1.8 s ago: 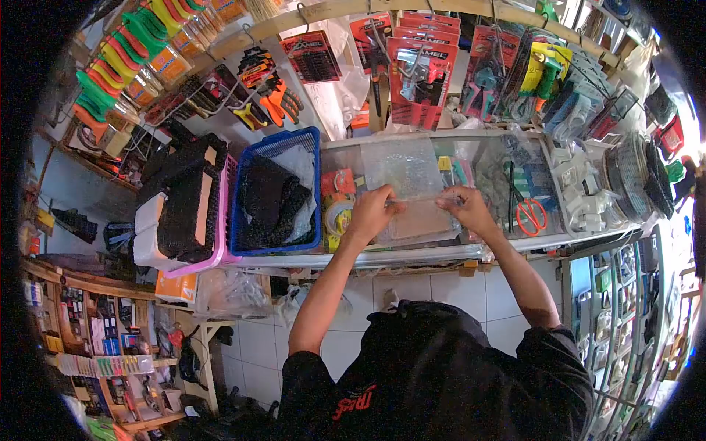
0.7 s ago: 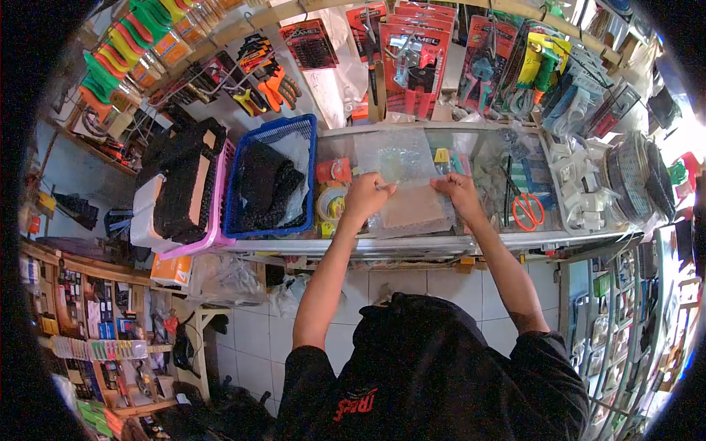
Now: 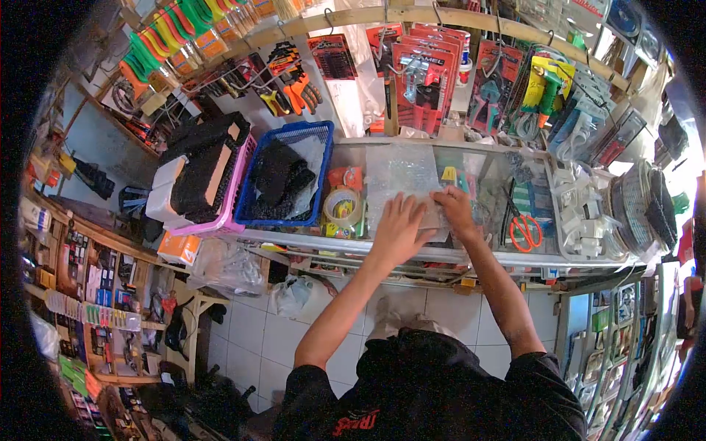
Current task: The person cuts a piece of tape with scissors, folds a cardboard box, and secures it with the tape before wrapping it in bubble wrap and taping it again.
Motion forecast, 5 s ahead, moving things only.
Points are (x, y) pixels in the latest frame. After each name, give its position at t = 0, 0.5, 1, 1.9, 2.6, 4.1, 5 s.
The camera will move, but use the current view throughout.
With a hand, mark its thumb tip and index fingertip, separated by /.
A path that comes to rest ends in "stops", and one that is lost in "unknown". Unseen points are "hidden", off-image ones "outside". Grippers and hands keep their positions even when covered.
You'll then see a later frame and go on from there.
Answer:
small brown cardboard box: (426, 215) (422, 214) (421, 216) (418, 219) (415, 209) (407, 217) (398, 208)
left hand: (427, 232)/(423, 204) (428, 238)/(413, 196) (424, 241)/(413, 196) (417, 239)/(416, 196) (412, 229)/(408, 189) (409, 208)/(397, 206) (404, 167)/(401, 155)
right hand: (434, 194)/(437, 203) (438, 196)/(433, 202) (437, 203)/(433, 200) (424, 237)/(422, 210) (425, 223)/(420, 198) (416, 202)/(417, 195) (407, 227)/(405, 203)

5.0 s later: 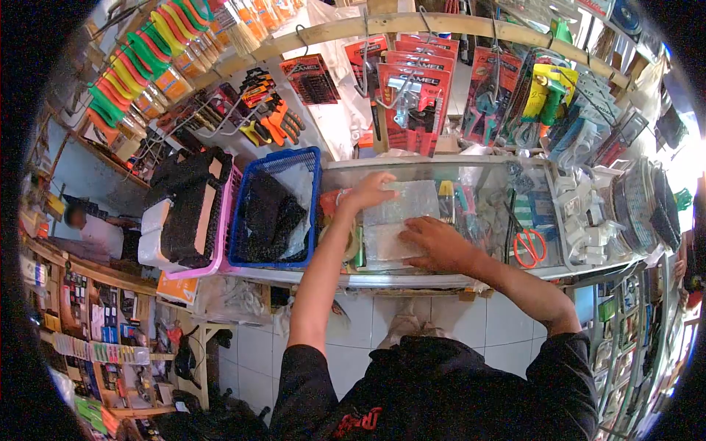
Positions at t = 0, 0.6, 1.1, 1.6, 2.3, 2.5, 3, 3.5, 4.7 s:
clear bubble wrap sheet: (397, 220) (399, 218) (399, 230) (408, 244) (411, 249) (407, 249) (402, 247) (404, 247) (409, 247)
left hand: (399, 193)/(395, 178) (401, 201)/(399, 182) (405, 218)/(398, 205) (403, 247)/(405, 236) (408, 261)/(407, 235) (409, 271)/(409, 239) (404, 271)/(410, 250) (397, 275)/(409, 255) (407, 268)/(415, 245)
right hand: (408, 262)/(404, 237) (409, 263)/(404, 239) (411, 266)/(404, 241) (412, 268)/(411, 250) (426, 255)/(419, 242) (427, 253)/(419, 243) (433, 262)/(421, 251) (429, 270)/(419, 248) (429, 268)/(422, 260)

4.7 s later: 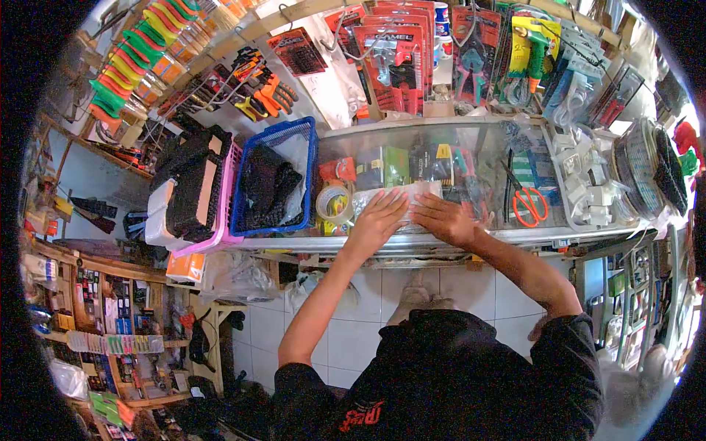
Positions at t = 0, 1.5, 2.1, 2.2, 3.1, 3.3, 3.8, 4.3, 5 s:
clear bubble wrap sheet: (402, 203) (403, 205) (404, 205) (403, 206) (403, 205) (402, 206) (395, 224) (393, 233) (390, 246)
left hand: (401, 224)/(408, 201) (398, 227)/(402, 199) (394, 223)/(404, 206) (393, 224)/(404, 206) (398, 238)/(407, 225) (396, 237)/(406, 224) (399, 262)/(407, 251) (403, 280)/(403, 273) (335, 239)/(328, 222)
right hand: (424, 224)/(415, 216) (419, 226)/(412, 214) (424, 223)/(412, 213) (426, 223)/(413, 213) (427, 209)/(426, 186) (417, 209)/(405, 187) (414, 242)/(396, 221) (413, 245)/(396, 223) (410, 245)/(398, 216)

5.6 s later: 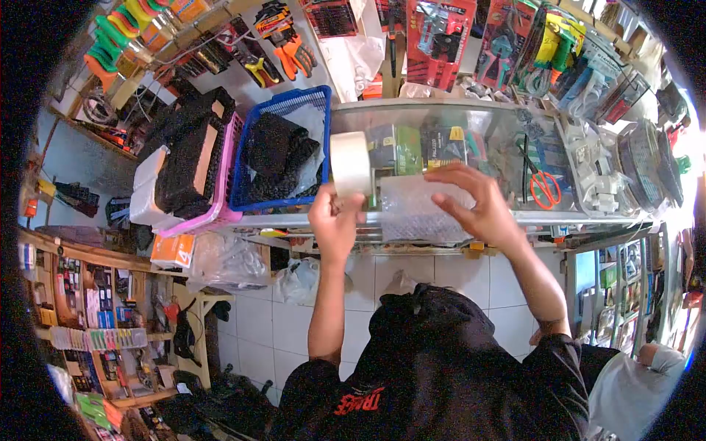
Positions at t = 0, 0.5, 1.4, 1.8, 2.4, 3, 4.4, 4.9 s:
roll of clear packing tape: (350, 164) (364, 195) (368, 174) (364, 169) (371, 154) (384, 188) (363, 208) (357, 207)
left hand: (359, 190)/(352, 188) (338, 241)/(291, 170) (331, 162)/(319, 138) (332, 172)/(322, 150) (322, 163)/(313, 140) (383, 220)/(324, 142) (376, 234)/(325, 174) (370, 230)/(311, 163)
right hand: (434, 201)/(432, 174) (374, 234)/(371, 204) (391, 202)/(374, 184) (383, 194)/(366, 179) (385, 181)/(367, 166) (392, 211)/(393, 203) (382, 234)/(378, 176) (384, 240)/(361, 208)

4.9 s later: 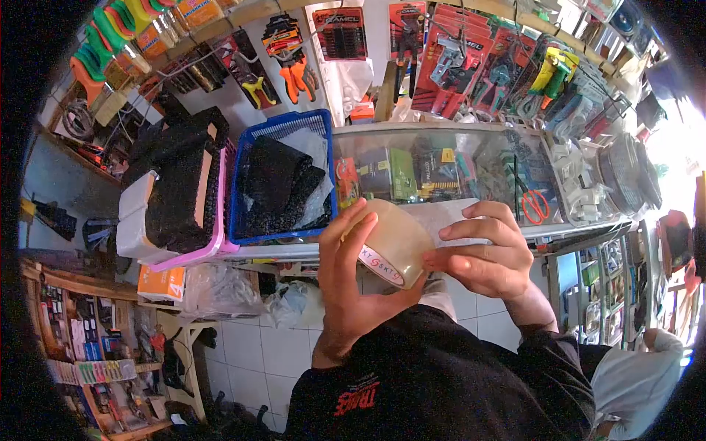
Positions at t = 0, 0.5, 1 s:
roll of clear packing tape: (393, 245) (381, 240) (379, 254)
left hand: (418, 270)/(378, 214) (406, 263)/(358, 207) (403, 270)/(366, 228)
right hand: (441, 281)/(435, 258) (415, 245)/(430, 240) (413, 270)/(412, 257)

